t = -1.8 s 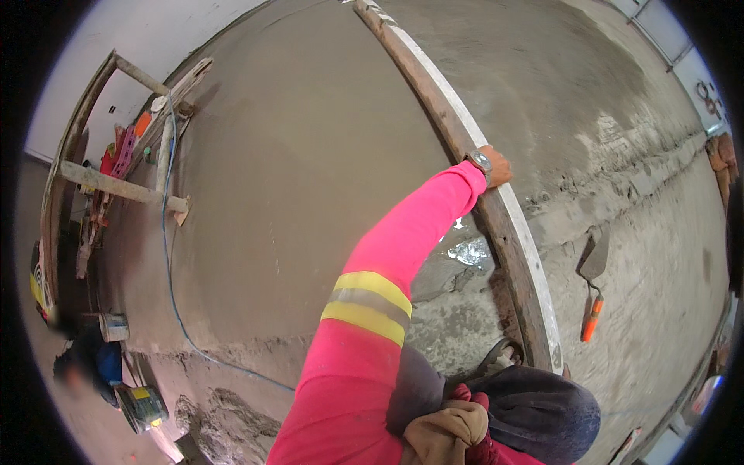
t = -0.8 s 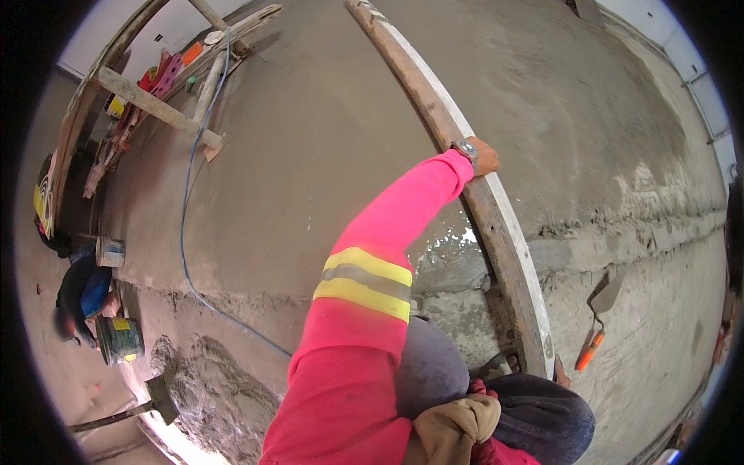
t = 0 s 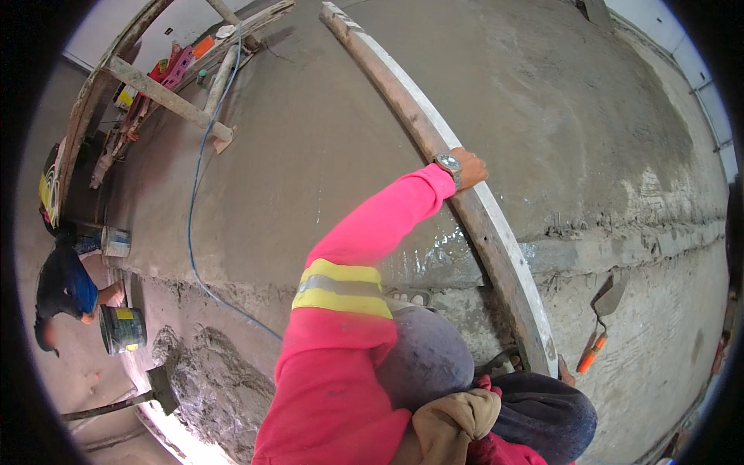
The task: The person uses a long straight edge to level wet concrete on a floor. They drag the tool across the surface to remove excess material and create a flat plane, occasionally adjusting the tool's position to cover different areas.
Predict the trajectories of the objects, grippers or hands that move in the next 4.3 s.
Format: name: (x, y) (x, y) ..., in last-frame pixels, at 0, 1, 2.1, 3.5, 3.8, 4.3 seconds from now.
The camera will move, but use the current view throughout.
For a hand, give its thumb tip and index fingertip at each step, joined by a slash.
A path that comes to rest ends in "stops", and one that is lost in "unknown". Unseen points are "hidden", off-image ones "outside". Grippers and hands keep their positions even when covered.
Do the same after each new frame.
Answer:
long aluminum straight edge: (471, 192) (460, 183) (439, 126) (431, 137) (432, 141) (446, 164)
right hand: (544, 371)/(554, 353) (560, 372)/(576, 352) (539, 309)/(554, 272) (548, 312)/(561, 274) (554, 320)/(566, 281) (568, 338)/(580, 305)

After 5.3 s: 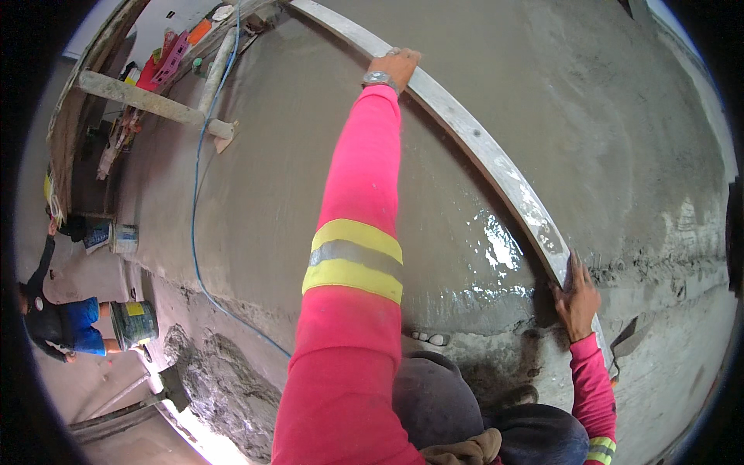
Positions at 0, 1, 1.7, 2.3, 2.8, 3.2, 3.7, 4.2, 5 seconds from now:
long aluminum straight edge: (448, 113) (435, 106) (458, 130) (472, 154) (482, 173) (489, 185) (493, 207) (483, 206) (459, 170)
left hand: (404, 67)/(413, 57) (403, 71)/(410, 65) (439, 105)/(442, 99) (459, 134)/(462, 125) (477, 156)/(475, 147) (486, 173)/(485, 161) (508, 220)/(506, 206) (472, 225)/(494, 198) (436, 168)/(459, 148)
right hand: (557, 290)/(576, 249) (562, 280)/(577, 236) (583, 317)/(599, 277) (588, 344)/(604, 306) (591, 358)/(607, 323) (593, 369)/(609, 336) (600, 386)/(614, 357) (602, 382)/(619, 358) (567, 362)/(586, 340)

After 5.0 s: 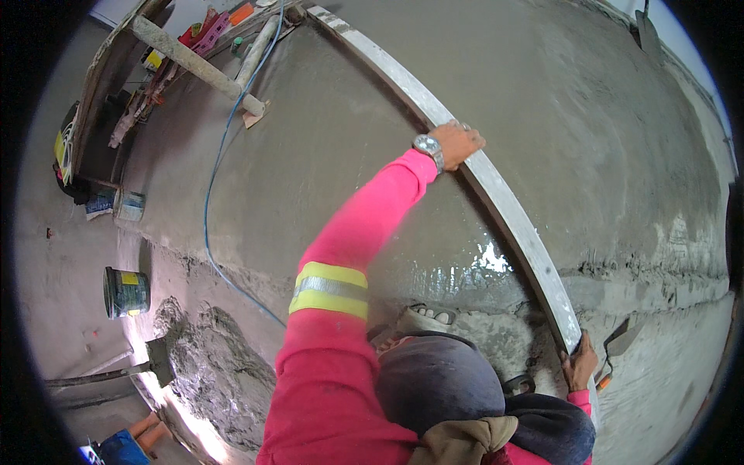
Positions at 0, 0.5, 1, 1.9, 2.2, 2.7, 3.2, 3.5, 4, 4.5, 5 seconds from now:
long aluminum straight edge: (474, 164) (464, 145) (475, 158) (457, 178) (449, 174) (394, 141) (413, 144) (390, 156) (418, 152) (478, 153) (474, 145)
left hand: (454, 159)/(476, 144) (440, 133)/(457, 118) (455, 151)/(472, 132) (440, 169)/(458, 156) (431, 166)/(448, 150) (350, 112)/(363, 93) (391, 126)/(404, 113) (360, 141)/(375, 121) (393, 136)/(410, 118) (458, 139)/(477, 127) (455, 126)/(471, 117)
right hand: (564, 354)/(582, 332) (562, 331)/(582, 302) (581, 339)/(597, 314) (572, 365)/(588, 337) (570, 359)/(588, 331) (514, 286)/(530, 256) (542, 328)/(558, 296) (539, 316)/(551, 284) (553, 325)/(568, 295) (570, 345)/(591, 316) (571, 329)/(590, 299)

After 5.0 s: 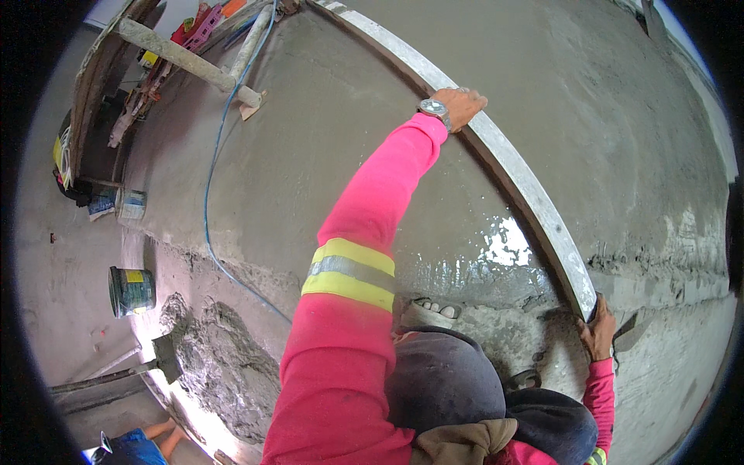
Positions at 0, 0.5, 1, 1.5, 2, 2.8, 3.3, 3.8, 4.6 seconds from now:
long aluminum straight edge: (481, 131) (480, 139) (479, 143) (479, 160) (478, 145) (474, 141) (470, 124) (474, 139) (481, 136)
left hand: (460, 111)/(477, 101) (464, 118)/(478, 110) (464, 124)/(476, 118) (468, 145)/(479, 137) (462, 131)/(479, 119) (450, 142)/(470, 120) (445, 120)/(464, 102) (449, 137)/(468, 116) (454, 134)/(475, 112)
right hand: (580, 324)/(599, 294) (581, 333)/(601, 301) (578, 339)/(599, 307) (581, 348)/(601, 320) (578, 341)/(597, 315) (591, 330)/(609, 301) (587, 318)/(604, 289) (596, 326)/(613, 298) (608, 321)/(623, 290)

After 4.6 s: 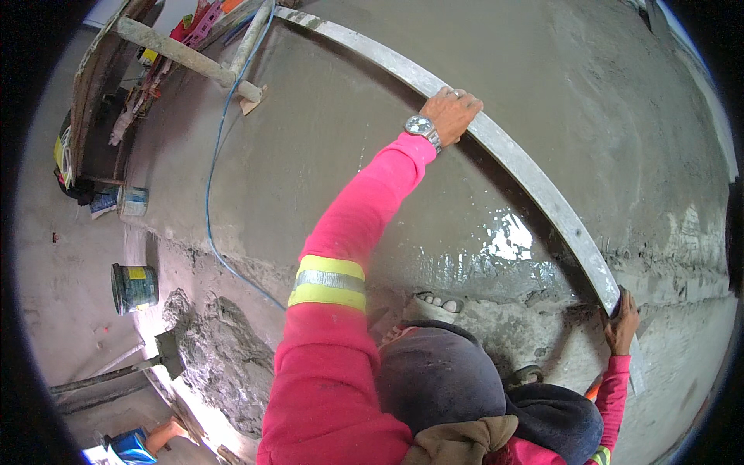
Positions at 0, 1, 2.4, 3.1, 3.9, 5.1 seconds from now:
long aluminum straight edge: (482, 129) (477, 108) (459, 97) (490, 108) (493, 126) (459, 99)
left hand: (455, 127)/(476, 105) (450, 96)/(465, 82) (434, 90)/(444, 71) (470, 95)/(484, 85) (474, 104)/(483, 99) (424, 84)/(438, 66)
right hand: (609, 317)/(624, 286) (617, 286)/(624, 253) (615, 241)/(624, 212) (606, 298)/(623, 269) (602, 310)/(614, 280) (592, 262)/(605, 229)

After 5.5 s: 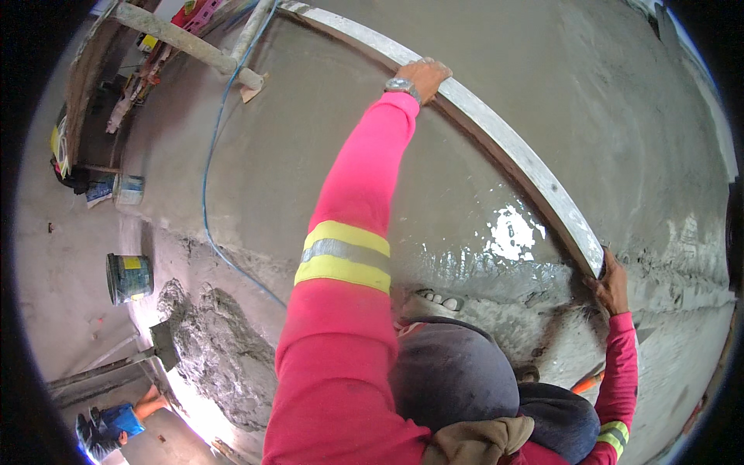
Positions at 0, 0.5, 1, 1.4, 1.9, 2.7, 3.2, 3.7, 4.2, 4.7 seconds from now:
long aluminum straight edge: (463, 105) (462, 126) (459, 173) (429, 177) (396, 139) (463, 126) (462, 122) (472, 149) (457, 118) (463, 48)
left hand: (431, 92)/(446, 71) (440, 121)/(456, 99) (444, 166)/(463, 148) (410, 164)/(433, 151) (352, 121)/(370, 96) (438, 120)/(457, 102) (440, 114)/(457, 94) (455, 146)/(473, 125) (440, 123)/(453, 96) (435, 46)/(440, 25)
right hand: (590, 279)/(600, 249) (596, 303)/(610, 272) (566, 363)/(584, 335) (548, 371)/(567, 342) (541, 319)/(559, 278) (590, 326)/(611, 295) (593, 302)/(611, 274) (599, 327)/(614, 298) (609, 307)/(623, 276) (645, 198)/(651, 171)

